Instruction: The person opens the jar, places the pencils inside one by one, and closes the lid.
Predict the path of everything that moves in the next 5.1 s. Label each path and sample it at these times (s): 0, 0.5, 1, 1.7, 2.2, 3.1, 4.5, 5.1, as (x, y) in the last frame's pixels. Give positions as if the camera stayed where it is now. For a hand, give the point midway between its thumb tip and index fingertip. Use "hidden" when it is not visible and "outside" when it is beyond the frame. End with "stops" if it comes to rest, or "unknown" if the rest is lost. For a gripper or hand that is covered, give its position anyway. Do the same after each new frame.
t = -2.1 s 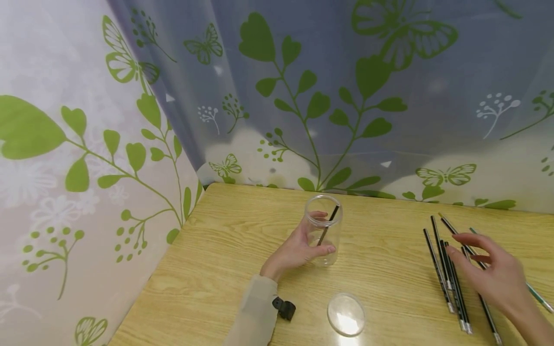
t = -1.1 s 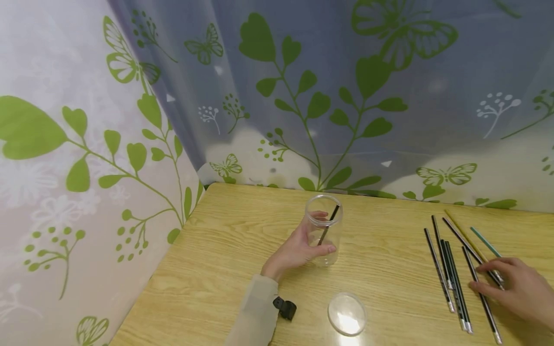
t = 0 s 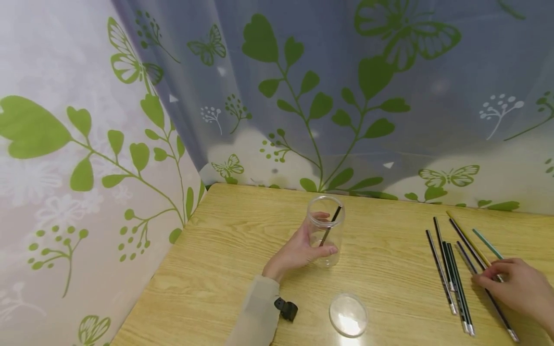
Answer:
black striped pencil: (486, 290) (491, 276) (481, 254) (480, 242) (469, 230) (447, 212) (397, 178) (392, 174)
right hand: (468, 274) (480, 260) (472, 244) (477, 224) (471, 214) (457, 194) (409, 165) (404, 161)

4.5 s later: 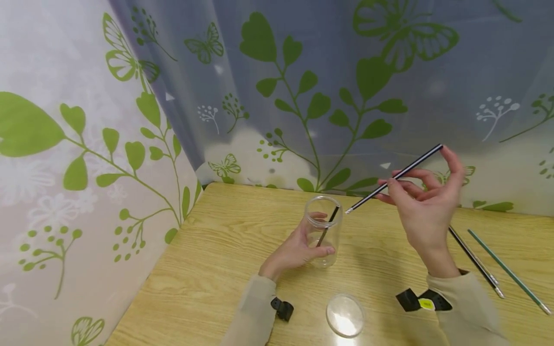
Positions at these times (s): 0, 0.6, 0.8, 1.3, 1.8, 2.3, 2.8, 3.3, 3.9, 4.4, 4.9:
black striped pencil: (395, 179) (389, 175) (378, 178) (359, 186) (344, 200) (336, 210) (332, 217) (328, 222) (328, 224) stops
right hand: (406, 166) (401, 162) (389, 164) (367, 169) (354, 180) (347, 186) (341, 191) (337, 199) (340, 197) (335, 200) (351, 202)

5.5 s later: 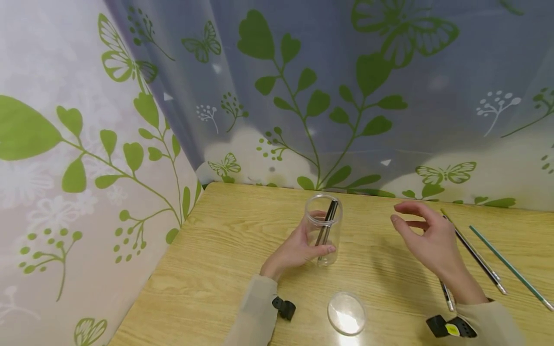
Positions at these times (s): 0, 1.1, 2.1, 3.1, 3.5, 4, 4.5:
dark blue pencil: (474, 254) (474, 254) (478, 259) (479, 270) (478, 261) (477, 242) (475, 227)
right hand: (387, 212) (435, 234) (460, 249) (461, 255) (462, 246) (467, 230) (465, 219)

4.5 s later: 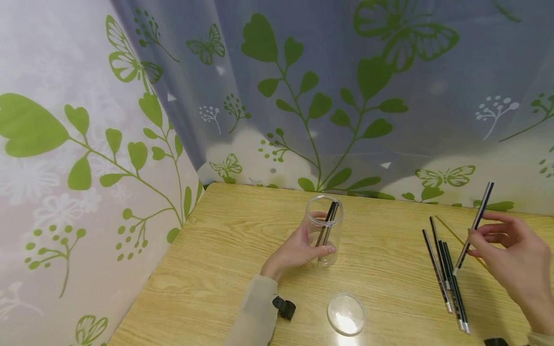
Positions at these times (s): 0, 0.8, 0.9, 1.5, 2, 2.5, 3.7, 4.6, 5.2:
dark blue pencil: (474, 229) (452, 205) (450, 202) (440, 189) (430, 181) (413, 176) (366, 176) (342, 190) (330, 210)
right hand: (464, 221) (447, 202) (445, 200) (436, 188) (426, 180) (413, 173) (375, 164) (355, 169) (341, 181)

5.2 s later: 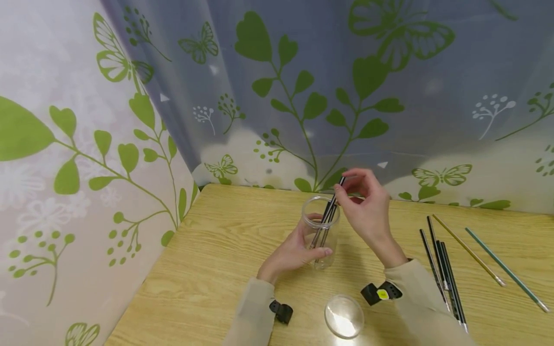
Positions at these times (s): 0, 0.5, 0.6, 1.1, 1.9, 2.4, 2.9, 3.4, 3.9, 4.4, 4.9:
dark blue pencil: (327, 211) (325, 214) (323, 214) (320, 221) (322, 222) (322, 223) stops
right hand: (338, 181) (332, 183) (329, 182) (322, 189) (328, 192) (329, 195) (330, 195) (329, 198) (336, 194) (361, 206) (390, 214)

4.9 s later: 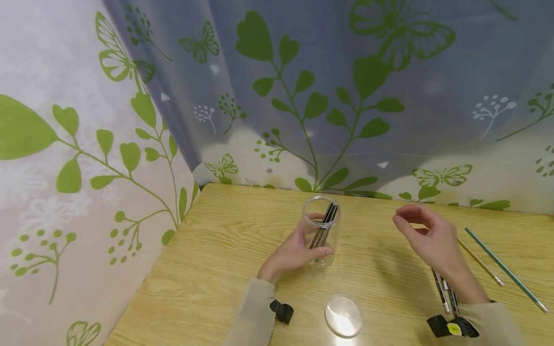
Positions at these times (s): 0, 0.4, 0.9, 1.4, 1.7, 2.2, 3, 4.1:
dark green-black pencil: (456, 297) (456, 297) (456, 297) (456, 297) (456, 297) (458, 289) (461, 292) (468, 271)
right hand: (390, 214) (413, 216) (432, 230) (439, 255) (437, 260) (436, 261) (440, 259) (451, 239)

